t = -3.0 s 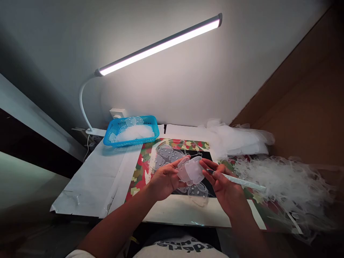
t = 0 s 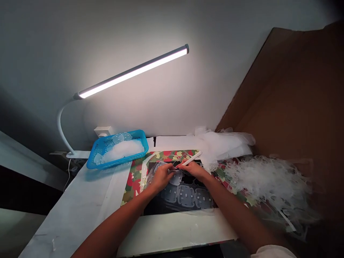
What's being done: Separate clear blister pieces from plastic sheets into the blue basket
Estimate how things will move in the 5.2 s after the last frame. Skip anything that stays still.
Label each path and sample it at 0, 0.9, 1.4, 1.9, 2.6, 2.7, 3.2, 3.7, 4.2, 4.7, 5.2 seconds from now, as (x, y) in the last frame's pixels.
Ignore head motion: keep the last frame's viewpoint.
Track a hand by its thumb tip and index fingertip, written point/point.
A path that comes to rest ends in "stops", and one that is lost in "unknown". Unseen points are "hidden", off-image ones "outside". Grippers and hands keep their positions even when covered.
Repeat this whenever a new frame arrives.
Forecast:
long white craft tool: (189, 160) (176, 171) (175, 176) (208, 151) (188, 159) (184, 160) (188, 154) (186, 196) (194, 197) (200, 183) (198, 184)
clear plastic blister sheet: (182, 191) (174, 190) (174, 192) (182, 190) (182, 190) (182, 191) (182, 190) (178, 191) stops
small bunch of translucent blister pieces: hidden hidden hidden (183, 154) (165, 172) (164, 174) (159, 178) (163, 182) (166, 179) (167, 176) (169, 176)
left hand: (175, 173)/(174, 174) (160, 183)/(161, 177) (159, 185)/(162, 175) (159, 185)/(162, 177) (167, 170)/(166, 171) (167, 171)/(166, 171) (158, 170)/(159, 174) (161, 176)/(164, 176) (155, 169)/(161, 173) (149, 175)/(156, 165) (161, 176)/(166, 172)
right hand: (179, 166)/(183, 168) (166, 173)/(170, 176) (164, 174)/(164, 178) (191, 148)/(197, 154) (173, 163)/(178, 166) (171, 164)/(176, 166) (176, 155)/(180, 159) (170, 177)/(165, 174) (174, 175)/(171, 176) (179, 169)/(177, 173) (177, 170)/(176, 175)

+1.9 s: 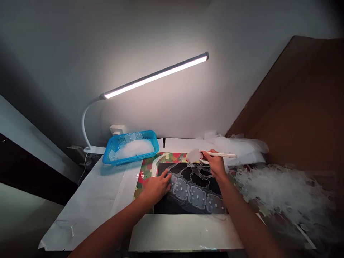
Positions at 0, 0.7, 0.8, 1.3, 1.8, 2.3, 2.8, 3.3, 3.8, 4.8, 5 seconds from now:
long white craft tool: (220, 155) (200, 160) (195, 161) (199, 156) (199, 197) (206, 198) (212, 186) (210, 186) (209, 185) (215, 177) (213, 176)
small bunch of translucent blister pieces: (193, 156) (176, 172) (175, 174) (170, 177) (175, 181) (178, 179) (179, 175) (180, 176) (181, 175) (179, 172) (176, 173)
left hand: (169, 185)/(172, 177) (178, 171)/(176, 172) (177, 171)/(176, 172) (171, 169)/(170, 173) (174, 175)/(176, 175) (168, 168)/(173, 173) (162, 173)/(168, 165) (173, 175)/(178, 171) (174, 176)/(178, 170) (159, 163)/(172, 161) (155, 161)/(169, 158)
right hand: (203, 150)/(208, 156) (185, 164)/(189, 167) (182, 164)/(187, 167) (186, 156)/(190, 160) (182, 177)/(177, 174) (186, 175)/(182, 176) (190, 169)/(188, 174) (189, 171)/(187, 175) (189, 170)/(186, 173) (191, 167)/(192, 170) (193, 166)/(193, 165)

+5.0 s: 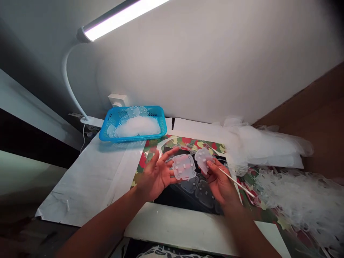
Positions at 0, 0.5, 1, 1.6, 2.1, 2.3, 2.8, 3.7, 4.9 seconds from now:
long white craft tool: (235, 181) (235, 179) (216, 214) (276, 215) (275, 235) outside outside outside outside
small bunch of translucent blister pieces: (185, 167) (185, 168) (186, 181) (193, 202) (188, 222) (189, 226) (206, 225) (205, 225) (201, 219)
small dark snips: hidden hidden hidden (267, 193) (243, 193) (222, 206) (225, 219) (221, 222) (229, 219)
left hand: (159, 149)/(178, 147) (157, 149)/(178, 147) (188, 177)/(184, 181) (208, 205)/(200, 186) (199, 211)/(192, 200) (208, 225)/(195, 211) (219, 221)/(208, 213) (224, 228)/(209, 218) (217, 225)/(207, 214)
right hand: (208, 162)/(208, 159) (213, 162)/(214, 159) (207, 186)/(207, 186) (270, 205)/(270, 189) (248, 203)/(232, 185) (236, 220)/(210, 191) (232, 235)/(222, 207) (230, 237)/(223, 212) (237, 231)/(222, 207)

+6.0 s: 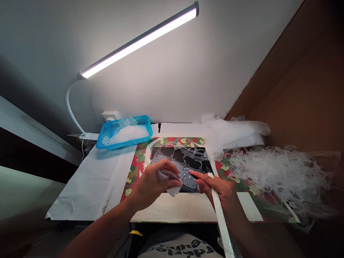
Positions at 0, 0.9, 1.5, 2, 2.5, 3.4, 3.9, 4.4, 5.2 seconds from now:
long white craft tool: (221, 216) (209, 175) (224, 186) (217, 188) (215, 196) (199, 182) (195, 181) (218, 169) (273, 141)
clear plastic blister sheet: (183, 166) (186, 173) (180, 163) (179, 163) (179, 161) (175, 160) (172, 160) (173, 162) (176, 161)
left hand: (183, 184)/(177, 177) (173, 175)/(178, 162) (192, 199)/(201, 185) (190, 196)/(199, 183) (189, 196)/(200, 184) (173, 190)/(181, 176) (173, 190)/(182, 177) (172, 191)/(181, 178) (191, 185)/(195, 174)
right hand: (198, 182)/(190, 172) (200, 163)/(196, 160) (204, 180)/(204, 181) (202, 183)/(204, 188) (201, 185)/(201, 190) (189, 173)/(186, 174) (183, 178)/(184, 182) unknown

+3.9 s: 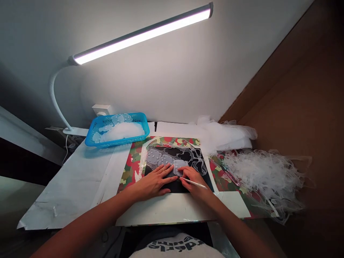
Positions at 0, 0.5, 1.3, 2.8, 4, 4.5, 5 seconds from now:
long white craft tool: (192, 182) (216, 171) (266, 146) (184, 173) (219, 154) (215, 149) (208, 156)
clear plastic blister sheet: (171, 161) (172, 163) (174, 162) (171, 161) (172, 162) (176, 164) (177, 170)
left hand: (170, 192)/(179, 178) (170, 193)/(179, 179) (188, 186)/(191, 175) (158, 182)/(163, 170) (154, 185)/(160, 172) (171, 177)/(175, 164) (170, 164)/(172, 166)

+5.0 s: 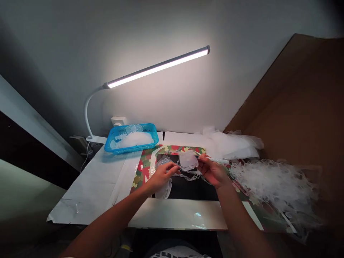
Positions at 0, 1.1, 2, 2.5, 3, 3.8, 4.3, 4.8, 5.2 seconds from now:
long white craft tool: (214, 161) (198, 165) (180, 172) (180, 172) (179, 171) (174, 174) (165, 183) (210, 162) (207, 167)
clear plastic blister sheet: (185, 172) (175, 164) (175, 164) (175, 164) (175, 164) (184, 167) (183, 167) (179, 169) (186, 166)
small bunch of translucent blister pieces: (163, 186) (161, 181) (154, 176) (156, 178) (158, 181) hidden hidden (148, 184) (166, 182)
left hand: (179, 168)/(180, 171) (161, 172)/(166, 174) (149, 170)/(155, 170) (148, 172)/(153, 174) (149, 175)/(152, 178) (151, 182)/(159, 171) (150, 182)/(159, 172) (160, 169)/(164, 170) (175, 177)/(174, 180)
right hand: (201, 157)/(204, 159) (183, 165)/(187, 169) (165, 170)/(165, 173) (165, 169)/(165, 172) (165, 171)/(166, 173) (163, 171)/(166, 175) (161, 172)/(159, 176) (193, 158)/(197, 164) (186, 170)/(189, 175)

